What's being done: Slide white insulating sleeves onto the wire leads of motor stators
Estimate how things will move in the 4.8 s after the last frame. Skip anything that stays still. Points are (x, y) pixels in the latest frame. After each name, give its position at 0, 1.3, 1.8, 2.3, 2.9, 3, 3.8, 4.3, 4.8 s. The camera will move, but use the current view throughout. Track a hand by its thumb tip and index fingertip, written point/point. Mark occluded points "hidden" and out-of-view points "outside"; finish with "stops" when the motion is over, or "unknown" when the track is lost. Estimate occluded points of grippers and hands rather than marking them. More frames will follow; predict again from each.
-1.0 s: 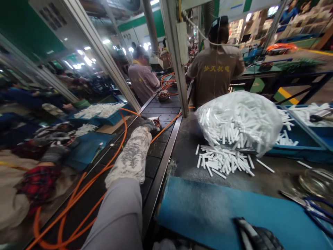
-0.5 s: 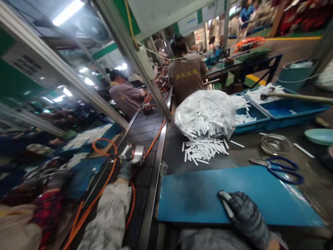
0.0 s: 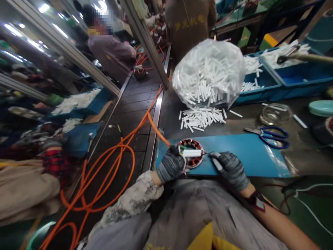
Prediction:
copper-wound motor stator with orange cable: (190, 153) (196, 150) (194, 152) (193, 153) (194, 153) (195, 154) (197, 158) stops
left hand: (187, 159)/(184, 159) (196, 144)/(195, 142) (192, 146)/(191, 142) (191, 152)/(186, 150) (199, 146)/(197, 135) (200, 143)/(198, 136) (196, 153)/(195, 154) (196, 154)/(196, 153) (200, 156)/(208, 148)
right hand: (214, 159)/(211, 156) (213, 154)/(209, 149) (198, 152)/(196, 152) (193, 154)/(194, 155) (217, 160)/(211, 153) (211, 162)/(203, 154) (203, 155)/(192, 150) (202, 159)/(197, 157) (202, 160)/(195, 156)

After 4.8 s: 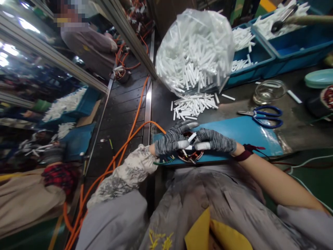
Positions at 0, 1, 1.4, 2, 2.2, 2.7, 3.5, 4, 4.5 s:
copper-wound motor stator with orange cable: (190, 147) (194, 147) (190, 147) (180, 136) (180, 137) (182, 139) stops
white insulating sleeve: hidden hidden hidden hidden hidden hidden (215, 135) (196, 142) (204, 139)
left hand: (191, 145)/(199, 136) (205, 148)/(201, 139) (180, 150)/(183, 135) (180, 146)/(178, 136) (185, 151)/(182, 139) (192, 147)/(189, 140) (193, 147)/(188, 140) (191, 147)/(188, 141) (196, 150)/(189, 139)
right hand: (194, 149)/(188, 146) (202, 142)/(202, 141) (197, 160)/(203, 155) (188, 137)/(193, 143) (189, 139)/(193, 152) (208, 115)/(208, 120) (212, 136)/(210, 132) (194, 136)/(203, 150) (217, 133)/(213, 137)

